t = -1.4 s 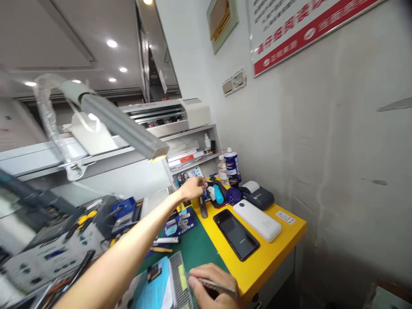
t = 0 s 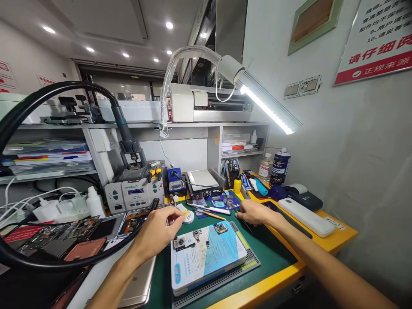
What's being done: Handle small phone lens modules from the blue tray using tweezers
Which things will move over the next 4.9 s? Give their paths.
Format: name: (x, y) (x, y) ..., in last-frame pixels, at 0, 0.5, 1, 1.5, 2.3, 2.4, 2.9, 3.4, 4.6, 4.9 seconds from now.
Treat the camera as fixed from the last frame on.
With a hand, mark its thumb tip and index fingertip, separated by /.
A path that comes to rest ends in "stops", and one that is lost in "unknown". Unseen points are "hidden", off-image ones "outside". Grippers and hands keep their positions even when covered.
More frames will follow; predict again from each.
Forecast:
metal tweezers: (247, 225) (245, 216) (241, 208) hidden hidden hidden (244, 209) stops
small black lens module: (207, 243) (207, 243) (207, 243) (207, 243) (209, 243) (208, 242) (211, 228) (212, 225) (214, 236) (213, 235)
left hand: (185, 216)/(186, 223) (174, 207)/(176, 213) (191, 228)/(191, 227) (205, 242)/(208, 241) (203, 239)/(205, 241) (203, 240)/(204, 241) (206, 225)/(207, 226) (208, 224)/(212, 222) (210, 237)/(218, 230) (210, 234)/(218, 227)
right hand: (235, 216)/(244, 220) (236, 207)/(242, 208) (237, 199)/(243, 203) (232, 196)/(236, 202) (235, 196)/(236, 201) (235, 195)/(236, 200) (218, 232)/(214, 236) (216, 231)/(217, 237) (225, 239)/(222, 238) (222, 236)/(219, 235)

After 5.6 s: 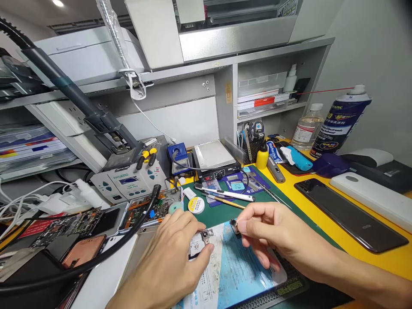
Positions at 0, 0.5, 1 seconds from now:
small black lens module: (212, 255) (202, 254) hidden
large square camera module: (235, 227) (234, 225) (214, 221)
left hand: (207, 243)/(206, 236) (206, 237)/(204, 235) (205, 242)/(212, 244)
right hand: (234, 228)/(241, 234) (236, 225)/(241, 233) (218, 232)/(223, 234)

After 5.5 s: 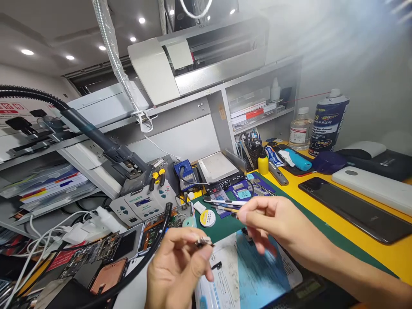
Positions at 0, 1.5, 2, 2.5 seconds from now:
silver-framed camera module: (204, 243) (226, 270) (208, 258) (197, 234)
large square camera module: (235, 215) hidden hidden (249, 236)
left hand: (207, 247)/(197, 242) (211, 269)/(229, 280) unknown
right hand: (235, 219)/(239, 225) (234, 293)/(229, 277) (217, 273)/(210, 257) (225, 219)/(219, 206)

